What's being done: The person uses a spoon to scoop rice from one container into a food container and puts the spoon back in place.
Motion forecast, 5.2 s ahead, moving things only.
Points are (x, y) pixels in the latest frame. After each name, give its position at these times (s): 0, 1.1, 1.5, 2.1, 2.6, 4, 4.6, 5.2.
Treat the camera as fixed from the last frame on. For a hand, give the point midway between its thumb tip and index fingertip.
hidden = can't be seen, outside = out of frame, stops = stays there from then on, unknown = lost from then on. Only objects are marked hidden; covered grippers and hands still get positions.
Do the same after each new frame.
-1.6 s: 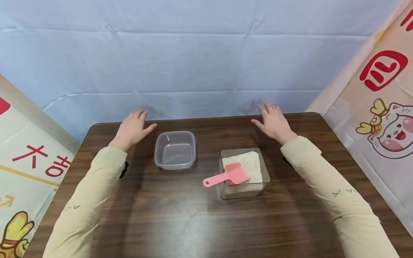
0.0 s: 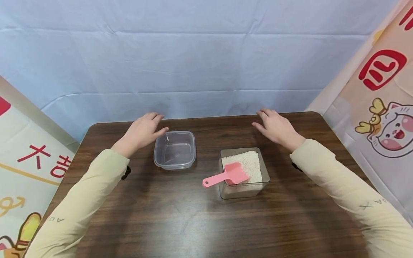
left hand: (171, 123) (181, 131) (183, 134) (187, 139) (190, 143) (201, 152) (206, 157) (209, 161)
right hand: (260, 118) (262, 124) (263, 126) (264, 130) (265, 131) (263, 139) (258, 147) (255, 154)

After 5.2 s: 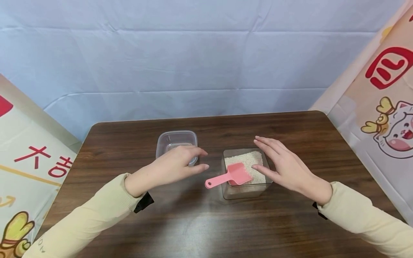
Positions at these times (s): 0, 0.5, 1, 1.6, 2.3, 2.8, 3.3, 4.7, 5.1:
left hand: (212, 161) (214, 165) (213, 164) (212, 164) (215, 167) (218, 171) (223, 174) (230, 185) (231, 185)
right hand: (259, 154) (256, 160) (255, 164) (255, 165) stops

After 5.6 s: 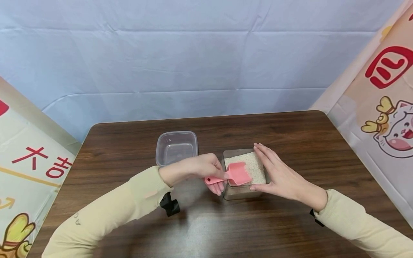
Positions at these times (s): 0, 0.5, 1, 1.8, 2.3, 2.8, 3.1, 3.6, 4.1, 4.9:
left hand: (232, 182) (231, 179) (233, 178) (237, 179) (239, 179) (239, 181) (239, 181) (240, 180) (242, 179) (245, 177)

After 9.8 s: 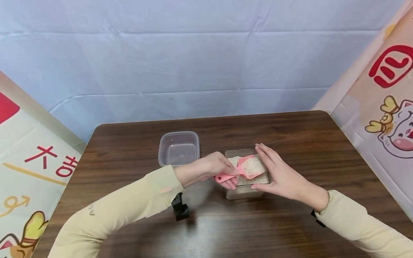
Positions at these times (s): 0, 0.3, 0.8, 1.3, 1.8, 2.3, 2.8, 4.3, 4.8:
pink plastic scoop: (241, 171) (240, 171) (237, 171) (233, 170) (231, 167) (230, 163) (224, 157) (197, 150) (188, 149)
left hand: (243, 175) (242, 177) (239, 177) (235, 176) (233, 173) (231, 170) (225, 165) (200, 158) (191, 157)

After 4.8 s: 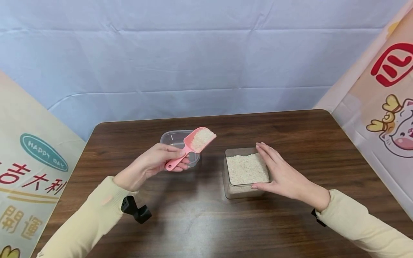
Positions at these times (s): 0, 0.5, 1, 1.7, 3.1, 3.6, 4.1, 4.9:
pink plastic scoop: (188, 148) (182, 148) (178, 148) (172, 148) (173, 149) stops
left hand: (191, 156) (185, 155) (181, 155) (176, 155) (176, 156) stops

